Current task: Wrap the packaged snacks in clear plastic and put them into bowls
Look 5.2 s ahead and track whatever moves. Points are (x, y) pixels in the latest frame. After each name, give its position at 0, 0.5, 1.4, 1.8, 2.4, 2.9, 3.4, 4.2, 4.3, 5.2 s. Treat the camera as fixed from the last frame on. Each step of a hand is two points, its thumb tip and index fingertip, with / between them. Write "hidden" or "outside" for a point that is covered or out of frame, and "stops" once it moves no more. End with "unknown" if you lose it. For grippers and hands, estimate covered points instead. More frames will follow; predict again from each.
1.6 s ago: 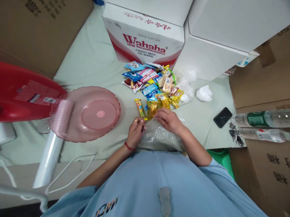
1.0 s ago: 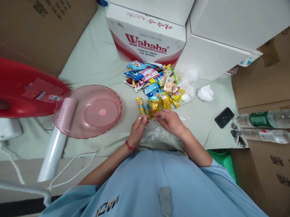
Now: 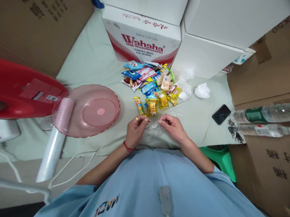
clear plastic wrap sheet: (159, 127) (160, 125) (157, 123) (158, 126) (158, 129) (159, 132) (152, 133) (161, 135) (164, 135) (170, 132)
left hand: (149, 119)/(150, 121) (158, 124)/(155, 122) (152, 116)/(153, 121) (149, 118)/(148, 121) (146, 127)/(146, 127) (135, 125)/(131, 124) (132, 125)/(135, 120) (141, 129)/(145, 126) (145, 132)/(154, 130) (154, 130)/(160, 127)
right hand: (157, 121)/(160, 124) (160, 119)/(156, 123) (157, 120)/(157, 114) (166, 126)/(163, 125) (160, 130)/(159, 130) (186, 143)/(181, 142) (171, 124)/(169, 117) (186, 131)/(181, 132) (187, 131)/(184, 133) (189, 127)/(186, 118)

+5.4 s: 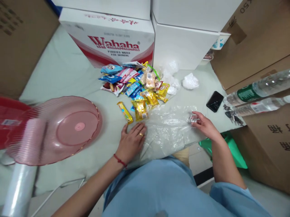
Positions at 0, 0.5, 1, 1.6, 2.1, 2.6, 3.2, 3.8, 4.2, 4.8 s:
clear plastic wrap sheet: (167, 130) (165, 131) (165, 130) (164, 130) (153, 141) (153, 141) (153, 141) (148, 132) (149, 126) (148, 126)
yellow snack packet: (140, 109) (140, 109) (140, 109) (140, 109) (137, 103) (152, 102) (151, 126) (151, 126) (151, 126) (153, 130)
left hand: (143, 135)/(149, 129) (147, 139)/(147, 127) (143, 140)/(145, 127) (150, 127)/(154, 124) (149, 133)/(152, 124) (144, 128)/(145, 119) (125, 147)/(138, 135) (122, 145)/(126, 144) (124, 126)/(121, 124) (141, 135)/(149, 128)
right hand: (191, 123)/(190, 113) (185, 145)/(178, 139) (164, 145)/(160, 144) (141, 161)/(137, 157) (135, 117)/(130, 117) (156, 108)/(149, 97) (167, 140)/(161, 125) (177, 131)/(174, 132) (167, 108)/(165, 108) (149, 112)/(148, 114)

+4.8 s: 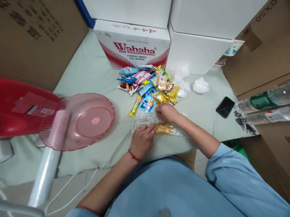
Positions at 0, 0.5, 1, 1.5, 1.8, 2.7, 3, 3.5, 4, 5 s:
clear plastic wrap sheet: (159, 125) (157, 124) (162, 126) (165, 128) (169, 127) (169, 126) (169, 127) (165, 127) (153, 123) hidden
yellow snack packet: (163, 129) (157, 128) (160, 127) (161, 128) (162, 127) (164, 126) (163, 126) (162, 126) (153, 123) hidden
left hand: (151, 133)/(158, 128) (153, 134)/(159, 128) (147, 135)/(153, 134) (147, 125)/(144, 119) (155, 131)/(157, 129) (164, 130)/(162, 127) (165, 131)/(164, 126) (161, 135)/(166, 127) (141, 146)/(146, 143) unknown
right hand: (159, 112)/(158, 114) (161, 128)/(157, 119) (160, 137)/(152, 131) (159, 140)/(151, 134) (157, 139)/(152, 138) (177, 122)/(173, 122) (176, 130)/(174, 130) (176, 126)/(176, 126) (147, 132)/(153, 124) (161, 122)/(159, 120)

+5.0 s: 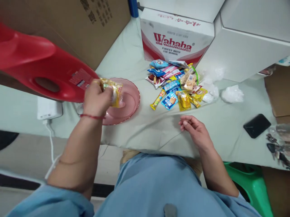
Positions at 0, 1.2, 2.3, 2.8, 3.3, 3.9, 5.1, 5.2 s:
clear plastic wrap sheet: (210, 95) (210, 112) (182, 127) (183, 133) (185, 128) (185, 127) (183, 134) (185, 132)
right hand: (182, 122)/(180, 120) (211, 115)/(214, 117) (199, 128)/(199, 128) (193, 128)/(192, 129) (193, 125)/(192, 127) (199, 125)/(198, 126) (206, 126)/(204, 128) (208, 126)/(206, 129)

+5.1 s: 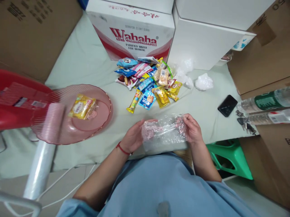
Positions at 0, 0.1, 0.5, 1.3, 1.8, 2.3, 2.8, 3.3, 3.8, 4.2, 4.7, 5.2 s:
clear plastic wrap sheet: (164, 131) (166, 129) (161, 127) (166, 134) (169, 136) (161, 125) (165, 127) (165, 132) (158, 128) (165, 129) (163, 129) (166, 129)
left hand: (146, 120)/(157, 123) (146, 122)/(155, 125) (130, 127)/(128, 128) (143, 136)/(147, 134) (157, 126)/(153, 127) (135, 120)/(133, 123) (151, 125)/(148, 130) (159, 130)/(153, 121) (136, 122)/(131, 120) (145, 134)/(158, 124) (141, 131)/(139, 139) (143, 142)/(148, 126)
right hand: (184, 117)/(184, 120) (186, 117)/(186, 120) (186, 116)/(187, 118) (165, 135)/(158, 138) (186, 140)/(177, 140) (192, 136)/(183, 137) (167, 120)/(165, 102) (172, 118)/(172, 120) (176, 111)/(178, 114) (175, 109)/(177, 112) (179, 110)/(180, 113) (191, 122)/(191, 114)

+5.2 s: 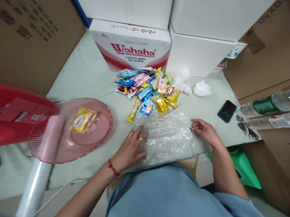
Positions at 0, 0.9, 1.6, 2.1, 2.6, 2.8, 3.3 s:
clear plastic wrap sheet: (167, 139) (168, 136) (161, 145) stops
yellow snack packet: (161, 104) (161, 104) (164, 98) (156, 134) (162, 139) (163, 137) (157, 136)
left hand: (144, 153)/(148, 136) (151, 139)/(152, 133) (151, 141)/(148, 126) (146, 139)/(146, 124) (147, 137)/(146, 124) (150, 139)/(146, 124) (145, 139)/(141, 123)
right hand: (192, 129)/(191, 121) (142, 170)/(139, 167) (167, 104)/(167, 95) (163, 139)/(155, 127) (169, 145)/(163, 136) (175, 138)/(167, 132) (167, 138)/(160, 132)

